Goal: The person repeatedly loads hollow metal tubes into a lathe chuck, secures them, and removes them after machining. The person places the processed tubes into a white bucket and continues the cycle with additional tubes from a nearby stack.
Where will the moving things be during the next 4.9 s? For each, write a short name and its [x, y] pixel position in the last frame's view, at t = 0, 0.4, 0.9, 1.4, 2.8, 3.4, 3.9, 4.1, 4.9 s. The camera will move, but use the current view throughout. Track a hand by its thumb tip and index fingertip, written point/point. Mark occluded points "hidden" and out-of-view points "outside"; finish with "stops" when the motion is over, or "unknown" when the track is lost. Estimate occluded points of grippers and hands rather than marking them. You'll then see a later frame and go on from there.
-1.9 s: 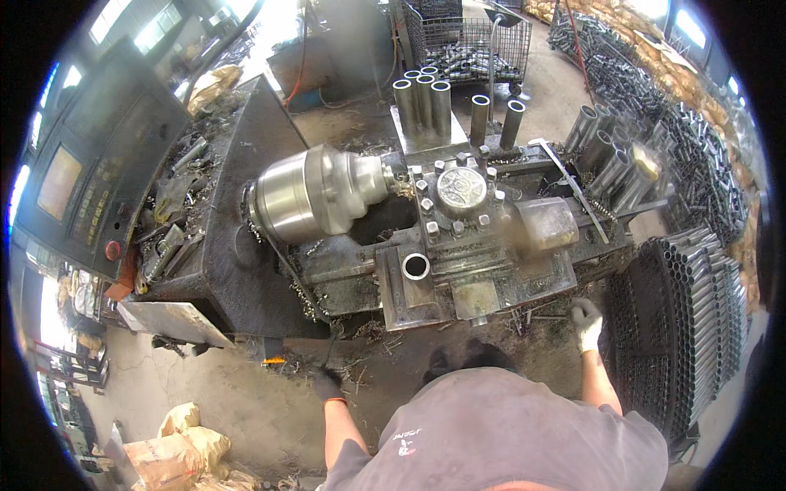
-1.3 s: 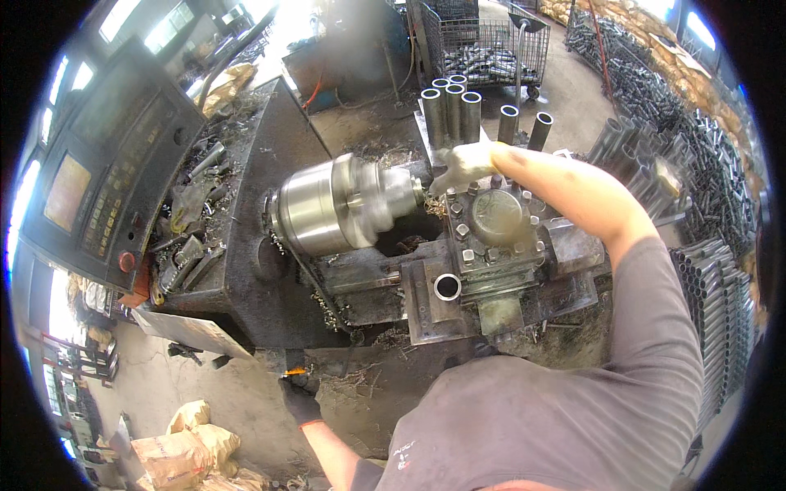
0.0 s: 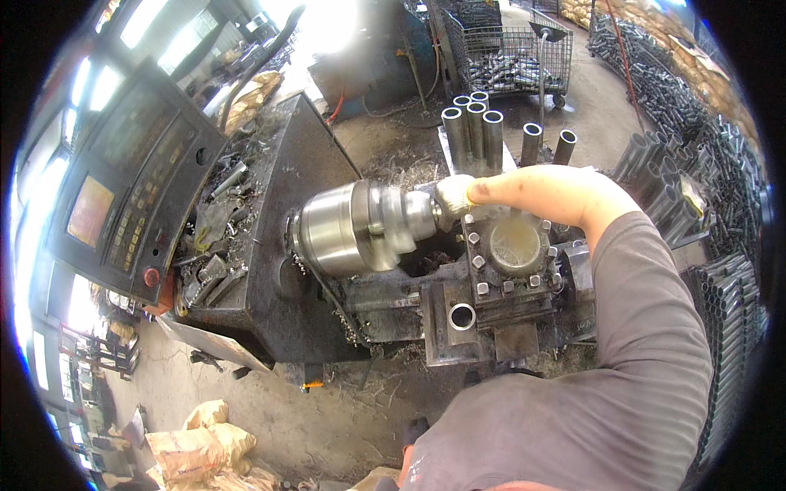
hollow steel tube: [437, 207] [466, 206] [492, 207] hidden [493, 207] [597, 170] [524, 376] [500, 394] outside
hollow steel tube: [461, 322] [461, 322] [460, 323] [442, 290] [436, 212] [436, 212] [436, 212] [436, 212] hidden
left hand: [419, 407]/[417, 412] [412, 419]/[411, 424] [464, 336]/[447, 309] [457, 259]/[459, 254] [297, 394]/[306, 394] [188, 244]/[163, 231] [511, 394]/[495, 367] [476, 420]/[459, 419] outside
right hand: [452, 224]/[447, 212] [506, 207]/[499, 204] [531, 178]/[529, 165] [447, 221]/[428, 216] [518, 206]/[514, 200] [608, 169]/[597, 161] [505, 409]/[488, 380] [489, 418]/[479, 398] outside

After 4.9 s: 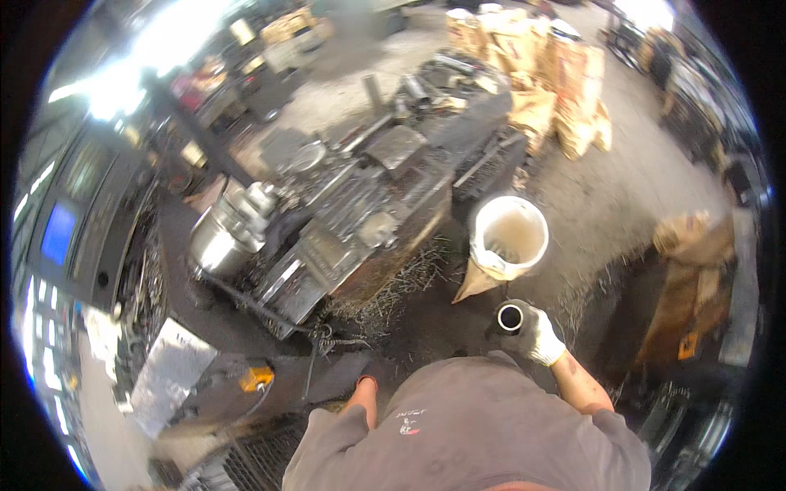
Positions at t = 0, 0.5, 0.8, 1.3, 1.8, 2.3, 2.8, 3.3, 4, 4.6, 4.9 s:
hollow steel tube: [508, 320] [372, 220] [368, 218] [366, 209] [366, 209] [366, 209] [366, 209] [366, 209] [366, 209] [366, 209] [322, 189]
hollow steel tube: [270, 193] [270, 193] [270, 193] [270, 193] [270, 193] [270, 193] [271, 191] [276, 195] [328, 107] hidden hidden
left hand: [390, 359]/[388, 356] [400, 424]/[396, 424] [387, 381]/[385, 385] [404, 385]/[403, 384] [378, 398]/[384, 399] [277, 406]/[276, 416] [350, 390]/[349, 391] [395, 388]/[395, 393] [295, 285]/[287, 276] [314, 265]/[311, 256] [322, 297]/[317, 292]
right hand: [495, 338]/[502, 312] [378, 238]/[370, 215] [378, 227]/[365, 207] [285, 166]/[270, 174] [299, 131]/[298, 130] [306, 156]/[305, 155] [284, 201]/[284, 194] [289, 205]/[291, 199] [345, 126]/[337, 112] [411, 193]/[396, 172] [333, 188]/[320, 181]

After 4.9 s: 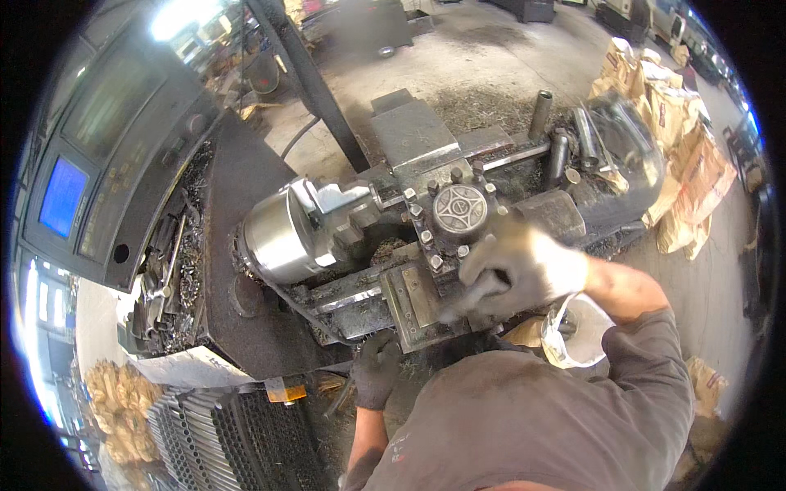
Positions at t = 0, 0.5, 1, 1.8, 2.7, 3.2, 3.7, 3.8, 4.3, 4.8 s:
hollow steel tube: [473, 298] [402, 189] [377, 193] [373, 192] hidden hidden hidden hidden hidden hidden
left hand: [391, 346]/[388, 336] [316, 392]/[323, 385] [283, 405]/[295, 403] [205, 188]/[162, 175] outside [518, 459]/[524, 453] [611, 462]/[623, 465] [624, 466]/[640, 458] [633, 481]/[646, 474] outside
right hand: [485, 299]/[472, 278] [442, 182]/[444, 175] [366, 200]/[361, 189] [539, 266]/[520, 257] [399, 417]/[393, 416] [385, 410]/[386, 405] [364, 488]/[364, 486] outside [371, 471]/[371, 467] [337, 486]/[339, 485]

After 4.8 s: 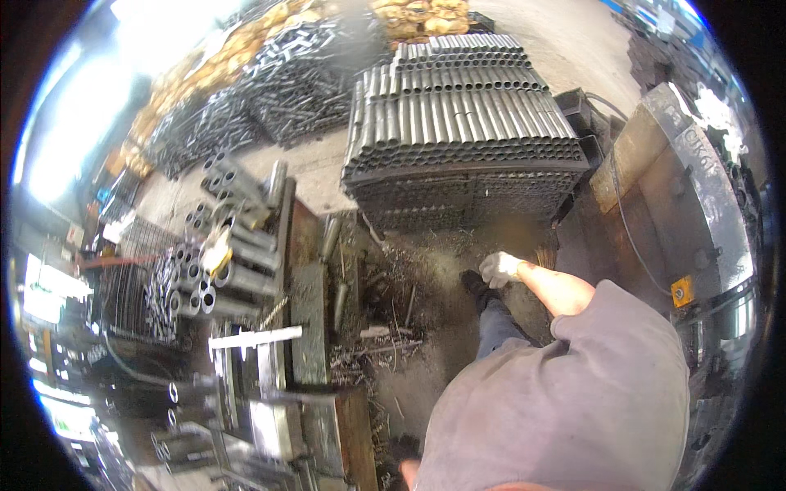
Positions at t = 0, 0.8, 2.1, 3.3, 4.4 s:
hollow steel tube: outside outside outside outside [234, 484]
hollow steel tube: hidden hidden [388, 422] outside outside
hollow steel tube: hidden hidden [370, 411] outside outside
left hand: [406, 407]/[396, 406] [419, 152]/[394, 140] [371, 423]/[357, 413] outside outside
right hand: [486, 276]/[480, 275] [445, 52]/[440, 56] [419, 370]/[397, 374] outside outside/[246, 489]

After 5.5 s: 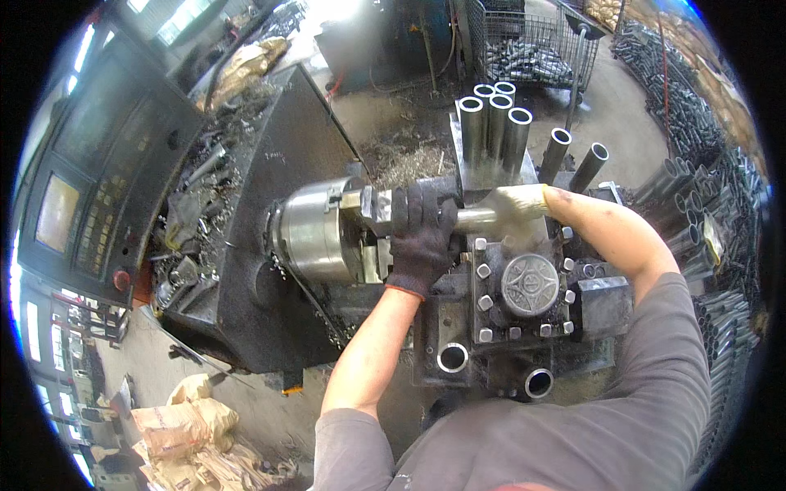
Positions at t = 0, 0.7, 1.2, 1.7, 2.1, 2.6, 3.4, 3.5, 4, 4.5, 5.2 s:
hollow steel tube: [481, 218] [504, 216] hidden hidden hidden [511, 225] [672, 320] [622, 421] [496, 410] outside outside
hollow steel tube: [451, 360] [451, 360] [428, 330] [473, 215] [469, 218] [443, 219] [443, 218] [443, 218] [443, 218] hidden hidden
left hand: [453, 235]/[447, 206] [441, 295]/[421, 262] [461, 312]/[445, 283] [336, 379]/[342, 375] [274, 395]/[293, 398] [277, 389]/[290, 391] [178, 255]/[149, 239] [265, 326]/[246, 310] outside outside outside
right hand: [491, 239]/[479, 224] [523, 219]/[516, 203] [440, 266]/[423, 260] [511, 224]/[509, 207] [500, 232]/[497, 217] [472, 223]/[454, 201] [660, 322]/[650, 309] [589, 425]/[582, 413] [493, 426]/[487, 407] outside outside

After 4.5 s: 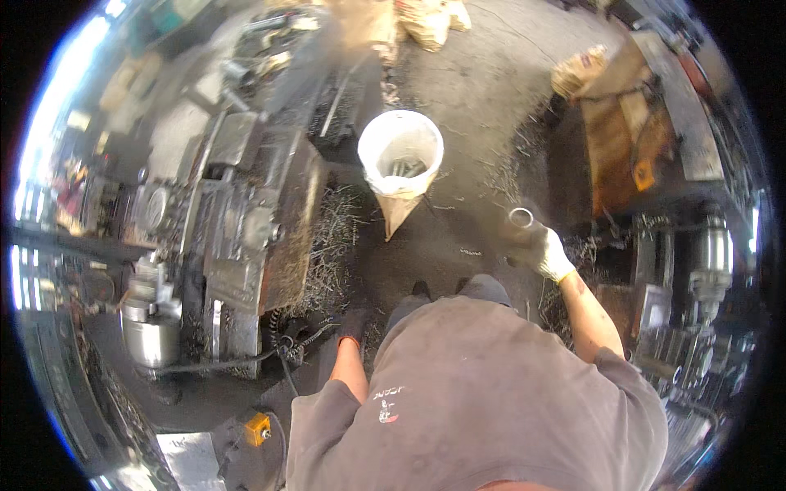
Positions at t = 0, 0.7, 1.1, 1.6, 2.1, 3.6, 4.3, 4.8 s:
hollow steel tube: hidden [156, 259] [156, 259] [156, 259] [156, 259] [150, 250] [142, 197] [312, 101]
hollow steel tube: [518, 225] [237, 224] [215, 216] stops
left hand: [369, 311]/[365, 311] [328, 425]/[336, 431] [295, 441]/[298, 448] [336, 395]/[336, 397] [284, 372]/[280, 378] [165, 252]/[147, 250] stops
right hand: [510, 253]/[515, 229] [258, 233]/[239, 216] [173, 186]/[161, 194] [153, 251]/[147, 266] [153, 162]/[152, 161] [191, 243]/[185, 243] [181, 179]/[177, 178] [351, 116]/[351, 104]

